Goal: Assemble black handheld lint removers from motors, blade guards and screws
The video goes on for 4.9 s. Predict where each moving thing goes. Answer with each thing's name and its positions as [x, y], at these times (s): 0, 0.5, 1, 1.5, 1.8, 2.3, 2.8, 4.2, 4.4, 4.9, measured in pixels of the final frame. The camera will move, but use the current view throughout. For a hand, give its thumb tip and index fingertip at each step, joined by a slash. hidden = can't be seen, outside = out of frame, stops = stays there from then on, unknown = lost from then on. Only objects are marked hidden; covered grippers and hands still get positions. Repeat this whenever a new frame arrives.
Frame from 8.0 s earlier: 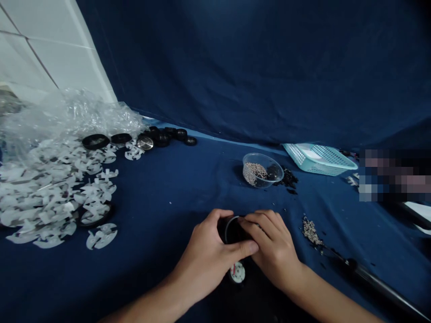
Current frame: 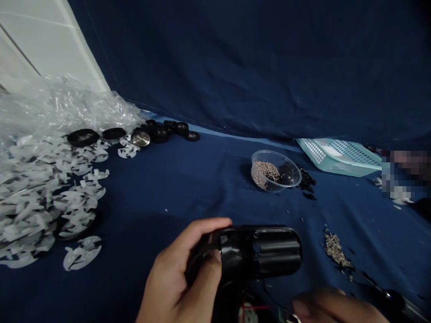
black plastic lint remover housing half: hidden hidden [243, 243] [240, 233] [265, 247] [259, 248] [259, 246] [265, 256] [257, 258] [248, 261]
small circuit board with red motor wires: hidden hidden [281, 271] [268, 243] [272, 255] [280, 281] [294, 310] [279, 281] [262, 261] [256, 255]

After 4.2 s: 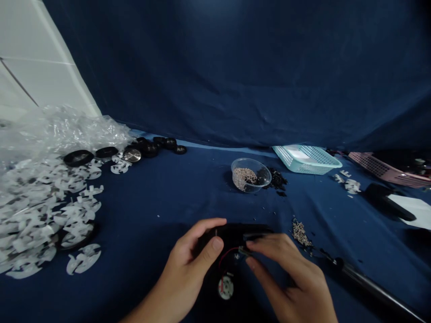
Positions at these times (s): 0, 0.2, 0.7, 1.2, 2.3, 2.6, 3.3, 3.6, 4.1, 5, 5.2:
black plastic lint remover housing half: [234, 237] [230, 240] [225, 244] stops
small circuit board with red motor wires: [242, 251] [232, 241] [230, 240] [232, 239] [228, 237] [229, 236] [229, 237] [230, 238] [227, 240] [229, 238] [230, 238]
left hand: [222, 233]/[227, 222] [216, 227]/[226, 225] [217, 226]/[227, 226] [218, 225]/[228, 224] [226, 235]/[229, 229] [224, 239]/[227, 228] [227, 238]/[228, 226] [227, 243]/[227, 228] [223, 247]/[226, 228] [218, 235]/[226, 225] [219, 236]/[227, 226]
right hand: [256, 259]/[248, 250] [247, 248]/[233, 241] [245, 240]/[233, 234] [245, 243]/[232, 235] [239, 241]/[233, 241] [239, 241]/[234, 240] [240, 240]/[235, 238] [238, 241]/[235, 241] [238, 245]/[232, 236] [243, 243]/[234, 239] [245, 245]/[235, 238]

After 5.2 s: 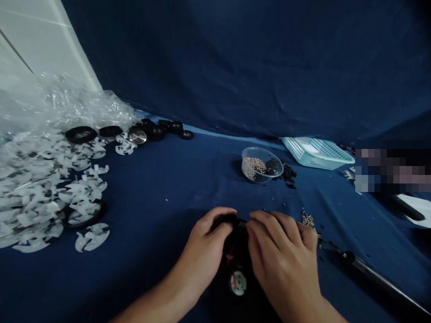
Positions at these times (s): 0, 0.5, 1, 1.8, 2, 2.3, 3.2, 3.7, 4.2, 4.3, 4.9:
black plastic lint remover housing half: [240, 232] [239, 227] [238, 221] [240, 225] [238, 224] [236, 221] [254, 229] [255, 231] [256, 232] stops
small circuit board with red motor wires: [243, 225] [242, 222] [239, 217] [241, 220] [243, 220] [244, 221] [251, 222] [253, 227] stops
left hand: [232, 222]/[239, 213] [227, 221]/[234, 213] [235, 219]/[243, 209] [236, 227]/[240, 211] [237, 226]/[241, 212] [240, 219]/[242, 212] [245, 221]/[243, 214] [245, 224]/[245, 217] [245, 227]/[248, 220] stops
right hand: [259, 232]/[248, 226] [253, 227]/[244, 219] [255, 225]/[243, 220] [257, 228]/[246, 222] [256, 229]/[244, 222] [254, 228]/[243, 223] [267, 227]/[265, 216] [269, 230]/[269, 219] [270, 233]/[268, 220] [270, 233]/[266, 220] [267, 233]/[264, 221]

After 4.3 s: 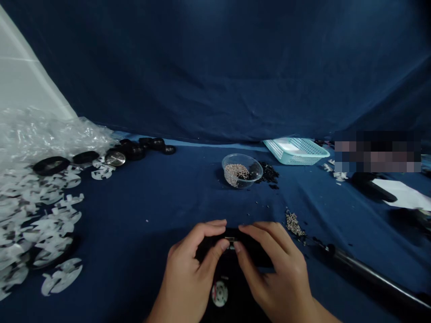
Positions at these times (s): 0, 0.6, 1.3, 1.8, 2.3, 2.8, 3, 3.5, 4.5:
black plastic lint remover housing half: [232, 244] [235, 244] [235, 246] [234, 245] [235, 241] [240, 243] [231, 244] [221, 243] [221, 243]
left hand: [222, 240]/[226, 234] [224, 236]/[227, 233] [225, 238]/[228, 237] [223, 236]/[227, 235] [226, 236]/[229, 231] [227, 238]/[232, 229] [225, 237]/[230, 228] [214, 239]/[224, 228] [205, 241]/[215, 227]
right hand: [245, 243]/[240, 231] [244, 243]/[239, 231] [240, 244]/[237, 235] [238, 242]/[235, 235] [240, 241]/[236, 232] [246, 240]/[241, 230] [242, 241]/[231, 232] [237, 242]/[223, 238] [231, 246]/[225, 235]

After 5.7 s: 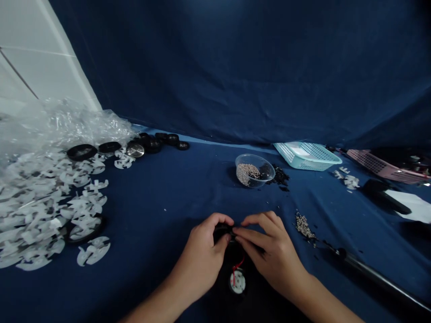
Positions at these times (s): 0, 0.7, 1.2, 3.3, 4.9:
black plastic lint remover housing half: [232, 235] [241, 236] [241, 239] [252, 260] hidden
left hand: [227, 235]/[236, 225] [229, 231]/[235, 225] [231, 232]/[236, 227] [238, 251]/[248, 242] unknown
right hand: [245, 235]/[232, 230] [244, 237]/[237, 221] [244, 238]/[234, 227] [258, 268]/[252, 255] [296, 144]/[299, 142]

